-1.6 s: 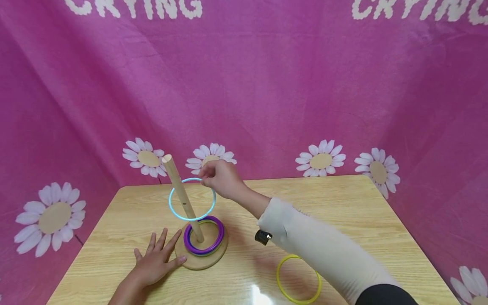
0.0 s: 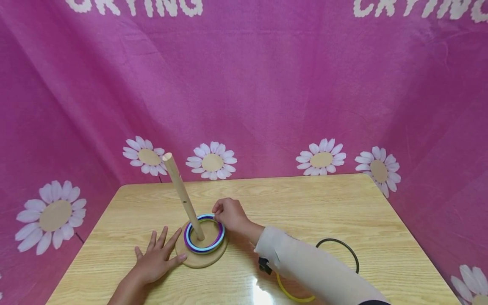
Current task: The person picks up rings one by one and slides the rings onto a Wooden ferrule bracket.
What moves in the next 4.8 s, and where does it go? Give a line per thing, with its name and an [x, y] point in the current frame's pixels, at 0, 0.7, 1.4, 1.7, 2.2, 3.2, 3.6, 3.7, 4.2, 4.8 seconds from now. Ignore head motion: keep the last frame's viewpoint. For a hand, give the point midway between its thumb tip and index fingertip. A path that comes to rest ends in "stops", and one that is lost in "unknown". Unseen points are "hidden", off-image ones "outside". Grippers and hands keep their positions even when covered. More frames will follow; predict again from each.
yellow plastic ring: [299, 277] [299, 277] [299, 277] [299, 277] [299, 277] [297, 277] [290, 272] [287, 270] [265, 247] [231, 203]
right hand: [219, 213] [225, 211] [256, 230] [273, 242] [288, 252] [286, 251] [284, 249] [282, 247] [266, 226] [238, 185]

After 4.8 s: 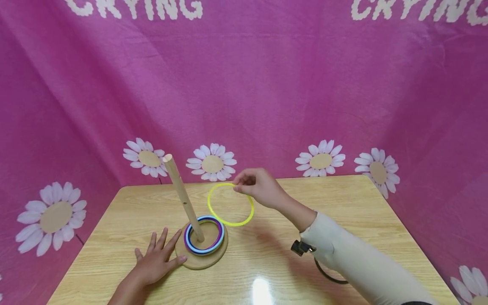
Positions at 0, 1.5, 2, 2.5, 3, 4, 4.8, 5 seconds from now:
yellow plastic ring: [231, 204] [190, 195] [198, 218] [204, 230] stops
right hand: [237, 186] [205, 177] [212, 200] [218, 212] [219, 215] [233, 213] [278, 221] [290, 223]

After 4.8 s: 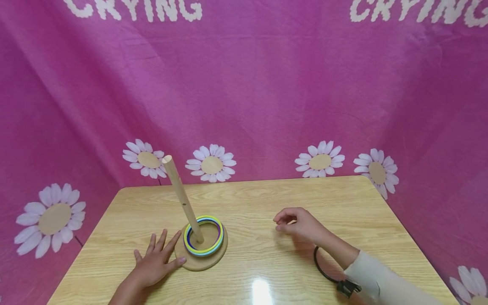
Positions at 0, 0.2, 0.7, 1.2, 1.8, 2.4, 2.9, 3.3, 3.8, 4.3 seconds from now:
black plastic ring: [335, 262] [335, 262] [335, 262] [335, 262] [336, 261] [333, 261] [306, 246] [279, 228] [244, 200] [208, 171]
right hand: [277, 222] [290, 223] [315, 228] [325, 238] [325, 239] [324, 239] [306, 226] [283, 210] [252, 184] [220, 154]

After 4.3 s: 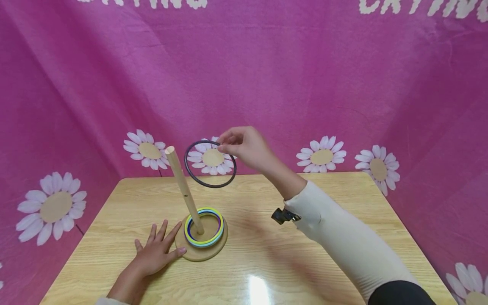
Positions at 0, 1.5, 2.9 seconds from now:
black plastic ring: [210, 164] [198, 208] hidden
right hand: [222, 147] [211, 190] unknown

